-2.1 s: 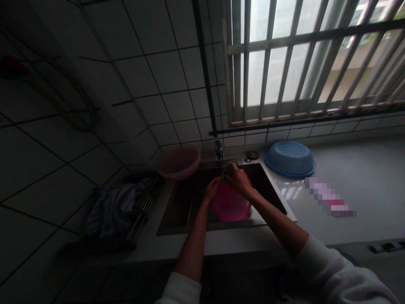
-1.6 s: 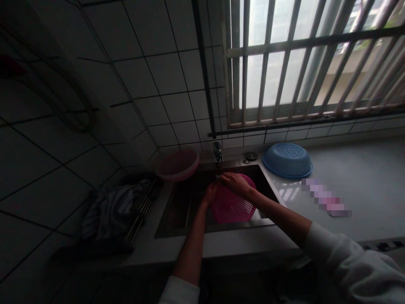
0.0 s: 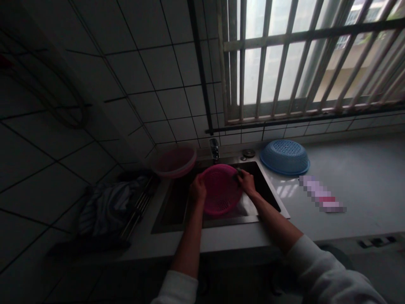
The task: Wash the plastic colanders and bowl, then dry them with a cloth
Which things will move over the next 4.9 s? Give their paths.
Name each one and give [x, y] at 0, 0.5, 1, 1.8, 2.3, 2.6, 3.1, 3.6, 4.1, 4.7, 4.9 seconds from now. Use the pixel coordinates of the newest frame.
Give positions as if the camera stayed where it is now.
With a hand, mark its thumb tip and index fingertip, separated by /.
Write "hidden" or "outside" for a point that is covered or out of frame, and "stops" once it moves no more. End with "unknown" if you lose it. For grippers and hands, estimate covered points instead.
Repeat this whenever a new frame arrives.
bright pink plastic colander: [220, 190] [223, 198] [225, 201] [223, 199] [225, 201] [222, 193] [222, 195] [223, 199] [224, 197] [223, 193] [223, 200]
green scouring sponge: [238, 176] [225, 175] [220, 178] [223, 177] [224, 174] [237, 175] [230, 174] [223, 177] [230, 172] [235, 172] [221, 177]
left hand: [203, 179]/[205, 174] [213, 182]/[217, 178] [216, 183]/[221, 180] [213, 183]/[218, 177] [213, 185]/[217, 180] [205, 183]/[207, 177] [209, 183]/[214, 177] [213, 183]/[217, 178] [210, 183]/[214, 177] [208, 181]/[210, 175] [213, 183]/[218, 178]
right hand: [236, 175]/[234, 173] [228, 178]/[225, 178] [226, 182]/[221, 180] [227, 181]/[222, 179] [228, 181]/[222, 180] [235, 176]/[231, 175] [231, 178]/[227, 176] [228, 180]/[223, 179] [232, 178]/[227, 175] [235, 176]/[231, 173] [226, 181]/[221, 179]

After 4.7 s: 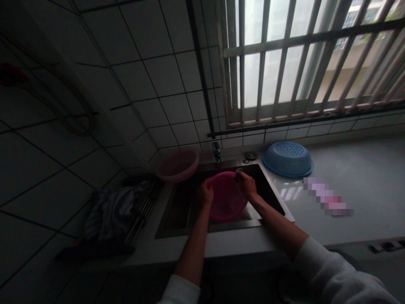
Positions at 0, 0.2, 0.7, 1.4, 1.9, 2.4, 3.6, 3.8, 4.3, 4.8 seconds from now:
green scouring sponge: [238, 175] [224, 180] [238, 176] [229, 176] [236, 176] [240, 176] [243, 176] [232, 175] [242, 176] [237, 177]
left hand: [211, 185]/[214, 179] [216, 187]/[222, 181] [210, 185]/[209, 175] [214, 187]/[218, 180] [210, 186]/[212, 180] [209, 185]/[210, 180] [205, 182]/[207, 179] [212, 187]/[216, 180] [208, 186]/[209, 180] [206, 184]/[208, 180]
right hand: [238, 179]/[235, 176] [229, 184]/[225, 183] [238, 179]/[235, 177] [233, 182]/[228, 180] [237, 180]/[232, 176] [239, 178]/[236, 175] [242, 176]/[240, 173] [234, 181]/[229, 178] [242, 177]/[239, 174] [237, 178]/[234, 176]

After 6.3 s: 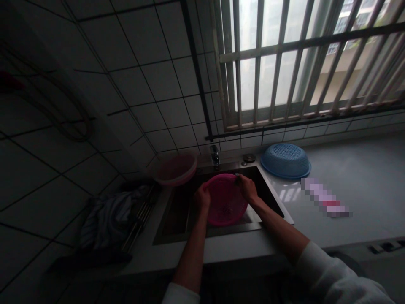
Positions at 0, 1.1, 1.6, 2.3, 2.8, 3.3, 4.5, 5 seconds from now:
bright pink plastic colander: [225, 199] [225, 201] [225, 202] [222, 197] [227, 207] [229, 207] [228, 202] [222, 196]
green scouring sponge: [238, 180] [237, 181] [231, 180] [239, 182] [221, 183] [222, 184] [232, 179] [239, 182]
left hand: [207, 188]/[208, 183] [208, 189]/[210, 182] [209, 189]/[213, 183] [204, 188]/[206, 182] [215, 189]/[219, 185] [218, 189]/[221, 185] [214, 188]/[213, 178] [202, 186]/[203, 183]
right hand: [238, 180]/[235, 179] [237, 181]/[233, 180] [234, 183]/[229, 179] [237, 182]/[233, 178] [228, 186]/[222, 184] [228, 188]/[222, 186] [234, 184]/[230, 182] [239, 182]/[236, 179]

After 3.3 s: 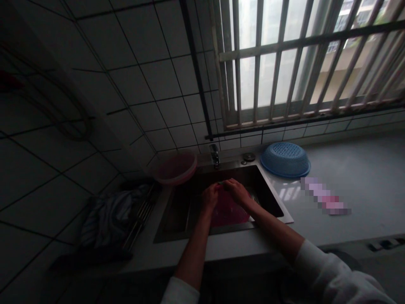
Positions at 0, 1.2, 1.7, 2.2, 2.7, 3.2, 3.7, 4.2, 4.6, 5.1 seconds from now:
bright pink plastic colander: [229, 206] [228, 201] [222, 195] [225, 200] [226, 204] [227, 205] [230, 206] [226, 198] [222, 193] [225, 200]
green scouring sponge: [221, 183] [232, 178] [239, 181] [236, 180] [227, 182] [224, 182] [225, 178] [237, 178] [241, 180] [230, 179]
left hand: [218, 188]/[221, 184] [214, 187]/[213, 177] [202, 185]/[203, 182] [208, 187]/[210, 182] [213, 187]/[217, 183] [214, 188]/[218, 183] [215, 188]/[219, 185] [209, 186]/[210, 179] [202, 186]/[203, 182] [209, 188]/[212, 182]
right hand: [227, 187]/[221, 185] [234, 183]/[229, 181] [239, 181]/[236, 178] [234, 181]/[231, 179] [230, 185]/[225, 182] [229, 184]/[224, 182] [230, 184]/[224, 181] [237, 181]/[234, 179] [239, 180]/[236, 176] [233, 183]/[229, 179]

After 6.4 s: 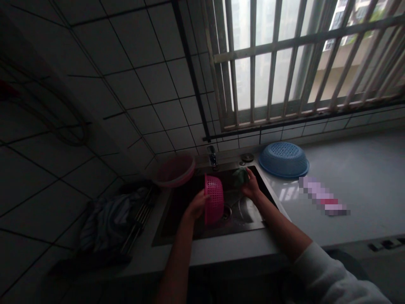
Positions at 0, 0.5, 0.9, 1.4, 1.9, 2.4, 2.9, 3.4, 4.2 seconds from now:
bright pink plastic colander: [214, 200] [224, 198] [224, 199] [225, 196] [226, 197] [228, 194] [225, 201] [226, 196] [225, 197]
green scouring sponge: [240, 177] [225, 178] [225, 179] [221, 182] [219, 185] [230, 179] [223, 181] [219, 184] [233, 180]
left hand: [213, 195]/[214, 191] [215, 180]/[216, 187] [213, 182]/[214, 187] [213, 181]/[214, 188] [214, 181]/[215, 188] [215, 185]/[217, 182] [209, 180]/[212, 192] stops
right hand: [245, 168]/[237, 173] [226, 186]/[223, 186] [223, 186]/[219, 184] [221, 193]/[217, 189] [215, 201]/[212, 200] [230, 183]/[226, 179] [223, 189]/[220, 186] [216, 201]/[212, 198] [231, 181]/[226, 179]

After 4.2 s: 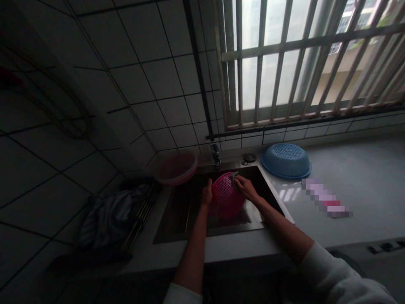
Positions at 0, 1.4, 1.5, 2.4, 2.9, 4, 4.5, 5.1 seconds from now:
green scouring sponge: [235, 180] [223, 182] [231, 178] [223, 184] [224, 183] [224, 182] [224, 184] [227, 180]
right hand: [233, 181]/[228, 179] [223, 190]/[218, 186] [230, 183]/[225, 178] [219, 200]/[213, 197] [219, 201]/[212, 199] [218, 199]/[211, 193] [216, 204]/[210, 201] [220, 199]/[213, 192]

